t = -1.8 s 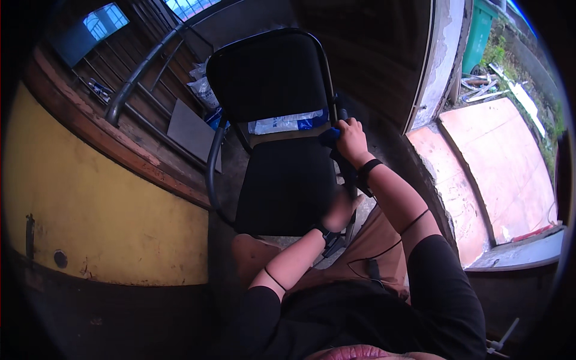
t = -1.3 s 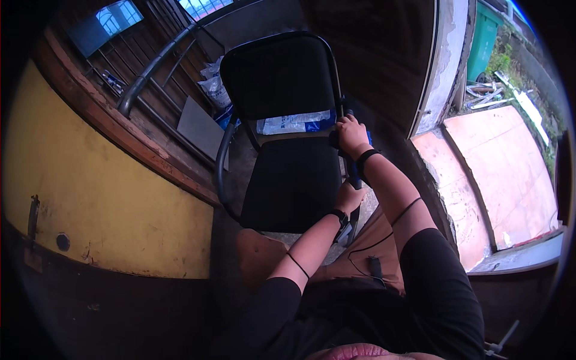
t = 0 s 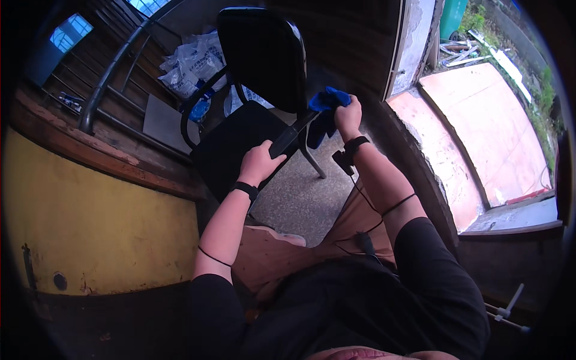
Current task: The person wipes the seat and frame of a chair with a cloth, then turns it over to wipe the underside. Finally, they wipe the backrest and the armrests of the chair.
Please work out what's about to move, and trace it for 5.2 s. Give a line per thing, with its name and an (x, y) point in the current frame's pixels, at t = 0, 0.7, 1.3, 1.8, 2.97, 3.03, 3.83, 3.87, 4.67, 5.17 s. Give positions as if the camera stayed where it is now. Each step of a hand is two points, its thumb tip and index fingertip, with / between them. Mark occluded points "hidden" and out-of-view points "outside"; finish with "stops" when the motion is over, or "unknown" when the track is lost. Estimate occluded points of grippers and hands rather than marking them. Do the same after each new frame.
blue cloth: (324, 108) (314, 113) (300, 147) (311, 131) (312, 122) (316, 121) (313, 111) (314, 111) (303, 84) (309, 76)
black chair with armrests: (256, 108) (256, 110) (251, 114) (259, 110) (256, 100) (257, 98) (259, 100) (258, 99) (257, 96) (261, 94)
right hand: (343, 106)/(343, 98) (300, 136)/(298, 128) (317, 119)/(302, 121) (293, 136)/(293, 134) (306, 119)/(312, 106) (311, 115)/(314, 108) (311, 124)/(301, 106) (312, 123)/(303, 104) (282, 39)/(288, 21) (290, 81)/(297, 77)

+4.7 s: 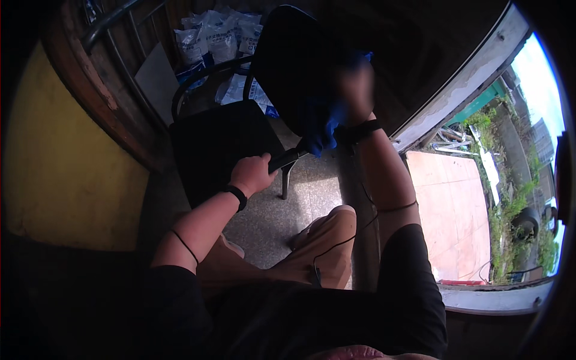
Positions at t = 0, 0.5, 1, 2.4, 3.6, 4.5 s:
blue cloth: (326, 121) (331, 115) (329, 137) (309, 109) (277, 135) (308, 184)
black chair with armrests: (273, 106) (277, 107) (276, 125) (243, 139) (257, 117) (272, 148)
left hand: (276, 172)/(266, 164) (275, 170)/(265, 161) (261, 190)/(256, 172) (262, 216)/(261, 196) (255, 215)/(253, 198) (261, 210)/(263, 192)
right hand: (333, 71)/(347, 58) (313, 111)/(319, 109) (311, 137)/(321, 133) (292, 124)/(297, 90) (274, 108)/(256, 113) (307, 182)/(294, 168)

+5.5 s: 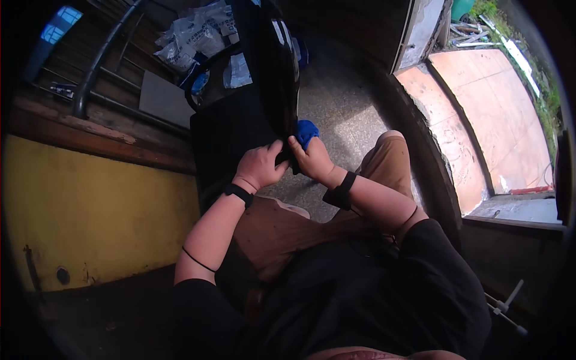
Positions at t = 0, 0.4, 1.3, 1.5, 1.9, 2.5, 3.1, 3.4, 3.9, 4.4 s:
blue cloth: (307, 131) (302, 139) (274, 128) (292, 69) (308, 119) (288, 59) (293, 76) (283, 54) (283, 46) (272, 10)
black chair with armrests: (265, 99) (257, 94) (240, 108) (222, 127) (248, 104) (244, 119) (236, 109) (224, 106) (220, 105) (243, 109)
left hand: (287, 163)/(281, 146) (281, 171)/(276, 154) (274, 203)/(274, 184) (275, 204)/(274, 183) (276, 203)/(276, 183) (280, 200)/(275, 183) (279, 200)/(276, 182) (277, 201)/(274, 183) (281, 198)/(282, 177) (283, 201)/(284, 179)
right hand: (291, 138)/(294, 138) (287, 150)/(295, 150) (271, 126)/(264, 119) (287, 96)/(254, 76) (272, 107)/(269, 101) (304, 50)/(268, 39) (285, 110)/(257, 93) (273, 67)/(252, 49) (282, 68)/(255, 50) outside

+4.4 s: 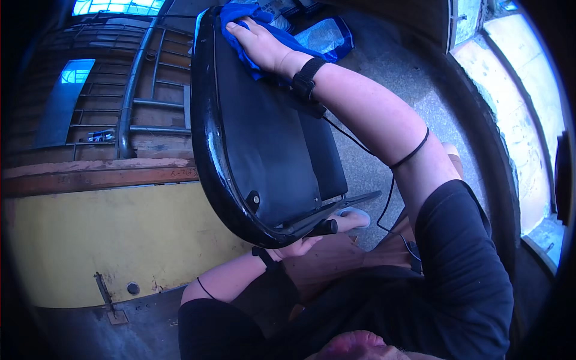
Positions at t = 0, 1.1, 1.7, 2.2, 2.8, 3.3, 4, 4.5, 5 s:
blue cloth: (256, 27) (252, 66) (239, 72) (280, 54) (278, 63) (282, 61) (275, 98) (280, 112) (284, 62)
black chair with armrests: (270, 144) (267, 158) (264, 148) (264, 147) (261, 146) (269, 139) (250, 158) (250, 159) (256, 143)
right hand: (227, 25)/(227, 14) (248, 112)/(233, 91) (248, 99)/(238, 79) (266, 65)/(261, 62) (268, 65)/(269, 61) (263, 66)/(265, 64) (259, 128)/(249, 103) (270, 143)/(258, 116) (268, 67)/(272, 63)

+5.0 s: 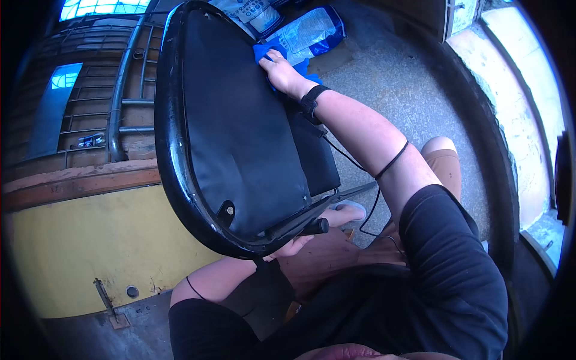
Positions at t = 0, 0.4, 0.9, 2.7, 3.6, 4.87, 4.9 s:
blue cloth: (272, 52) (276, 67) (273, 69) (276, 76) (291, 88) (274, 70) (274, 69)
black chair with armrests: (245, 139) (242, 140) (240, 144) (227, 152) (234, 145) (230, 151) (229, 152)
left hand: (307, 239)/(309, 216) (309, 240)/(311, 218) (310, 240)/(314, 220) (304, 243)/(305, 233) (308, 237)/(312, 213) (306, 240)/(309, 227) (305, 240)/(309, 227)
right hand: (255, 59)/(259, 53) (272, 67)/(268, 70) (269, 73)/(265, 75) (274, 67)/(264, 73) (298, 57)/(284, 71) (269, 73)/(257, 69) (261, 76)/(249, 70)

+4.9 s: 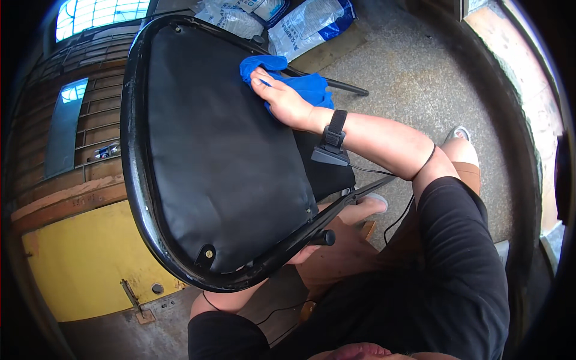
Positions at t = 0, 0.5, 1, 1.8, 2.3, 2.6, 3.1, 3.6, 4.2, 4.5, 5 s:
blue cloth: (270, 70) (277, 81) (249, 143) (276, 213) (335, 201) (345, 242) (376, 178) (341, 236) (294, 223) (228, 198) (229, 197)
black chair with armrests: (237, 157) (238, 152) (246, 151) (258, 140) (288, 155) (283, 152) (281, 143) (286, 154) (253, 143) (232, 142) (266, 158)
left hand: (317, 245)/(321, 231) (320, 245)/(322, 222) (322, 236)/(316, 218) (323, 233)/(315, 219) (326, 229)/(318, 213) (328, 226)/(320, 210) (331, 227)/(324, 209) (326, 230)/(319, 214) (322, 232)/(313, 216) (322, 234)/(315, 219) (326, 235)/(318, 219)
right hand: (254, 81)/(244, 73) (258, 80)/(256, 72) (226, 167)/(200, 144) (292, 230)/(264, 197) (337, 214)/(331, 207) (335, 175)/(318, 179) (365, 142)/(345, 158) (284, 205)/(271, 181) (277, 220)/(268, 209) (225, 247)/(205, 214) (230, 223)/(207, 201)

